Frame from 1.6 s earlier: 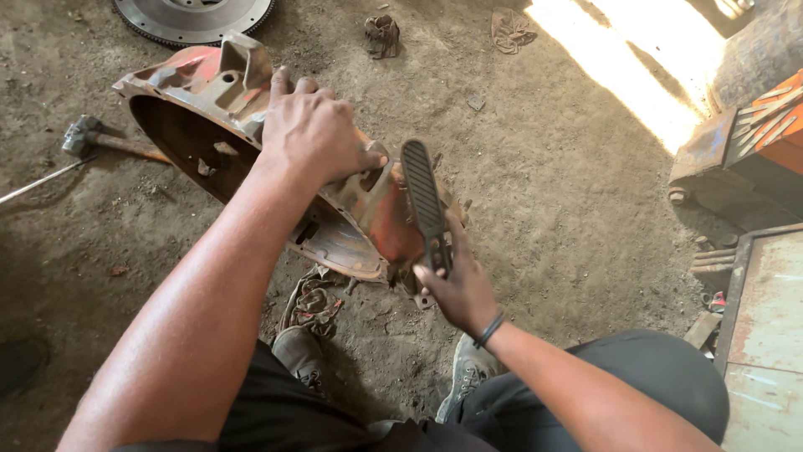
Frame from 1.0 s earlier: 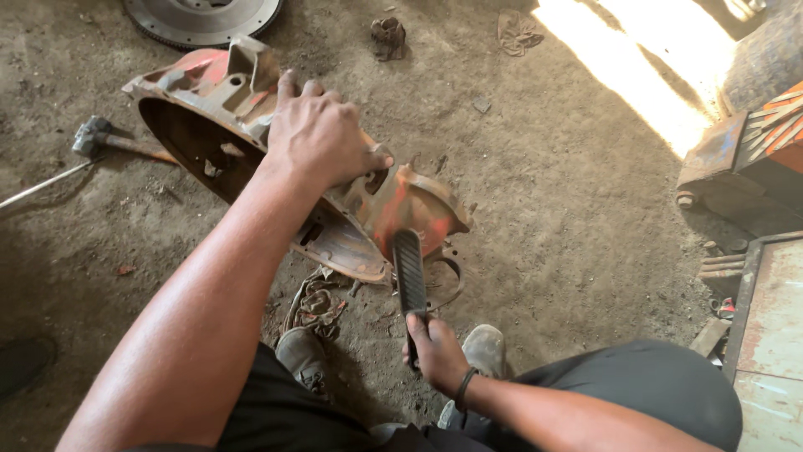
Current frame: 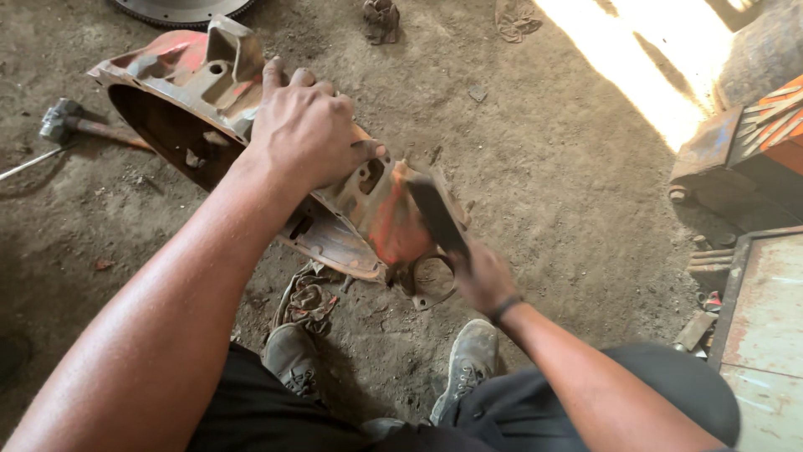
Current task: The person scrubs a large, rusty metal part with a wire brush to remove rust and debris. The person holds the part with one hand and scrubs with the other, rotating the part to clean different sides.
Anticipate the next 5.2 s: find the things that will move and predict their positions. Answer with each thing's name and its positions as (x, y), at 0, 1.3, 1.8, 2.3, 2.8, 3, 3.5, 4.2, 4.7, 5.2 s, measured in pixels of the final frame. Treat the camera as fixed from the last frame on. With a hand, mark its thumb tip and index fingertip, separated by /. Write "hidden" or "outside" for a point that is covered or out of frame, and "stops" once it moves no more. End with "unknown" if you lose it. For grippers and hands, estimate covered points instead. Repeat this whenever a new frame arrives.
black wire brush: (445, 230) (474, 239) (465, 229) (470, 244) (467, 255) (453, 229) (459, 239) (455, 235) (462, 215) (482, 228)
left hand: (380, 155)/(340, 121) (356, 124)/(340, 120) (336, 118)/(347, 103) (348, 134)/(337, 123) (350, 132)/(338, 118) (346, 134)/(333, 118) (344, 130)/(334, 118) (340, 131)/(331, 118) (351, 132)/(333, 117) (350, 131)/(333, 116)
right hand: (457, 252)/(456, 253) (476, 255)/(477, 268) (472, 244)/(472, 262) (470, 255)/(470, 271) (463, 271)/(466, 269) (449, 258)/(453, 266) (458, 262)/(463, 268) (459, 260)/(462, 261) (469, 242)/(470, 245) (486, 216)/(465, 245)

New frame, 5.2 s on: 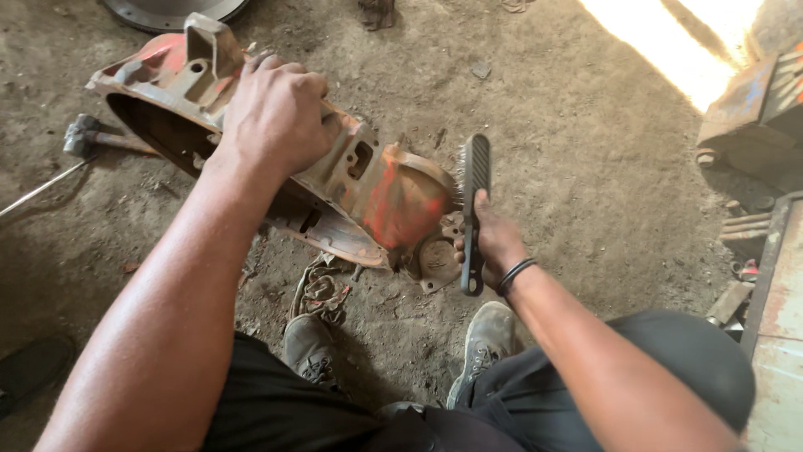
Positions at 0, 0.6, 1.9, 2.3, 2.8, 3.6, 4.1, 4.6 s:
black wire brush: (476, 211) (431, 249) (449, 203) (459, 218) (460, 222) (431, 207) (408, 222) (382, 265)
left hand: (331, 118)/(315, 105) (334, 120)/(314, 106) (333, 117)/(315, 107) (332, 114)/(315, 105) (332, 115)/(316, 107) (356, 142)/(331, 109) (343, 127)/(326, 114) (343, 129)/(323, 116)
right hand: (479, 198)/(461, 228) (437, 233)/(427, 249) (450, 216)/(450, 238) (452, 220)/(455, 233) (460, 222)/(448, 252) (425, 224)/(427, 251) (405, 237)/(403, 278) (395, 256)/(374, 279)

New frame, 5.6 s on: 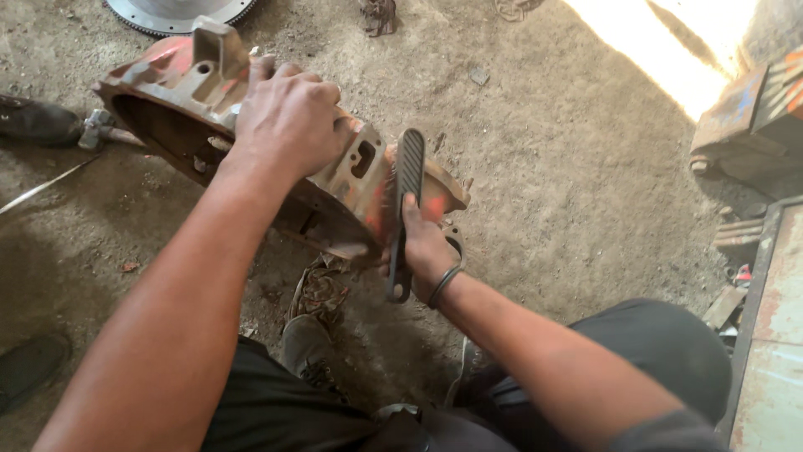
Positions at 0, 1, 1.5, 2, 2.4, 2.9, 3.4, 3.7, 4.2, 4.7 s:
black wire brush: (406, 211) (378, 253) (407, 212) (385, 252) (378, 264) (380, 270) (412, 215) (397, 251) (408, 217) (418, 191)
left hand: (350, 121)/(327, 109) (345, 123)/(324, 114) (349, 120)/(326, 112) (351, 119)/(329, 106) (338, 114)/(325, 112) (334, 114)/(328, 112) stops
right hand: (407, 214)/(386, 249) (397, 232)/(376, 259) (413, 207)/(389, 246) (395, 234)/(378, 255) (389, 242)/(367, 273) (390, 247)/(372, 271) (413, 213)/(392, 251) (400, 235)/(392, 269) (408, 212)/(396, 252) (420, 185)/(413, 226)

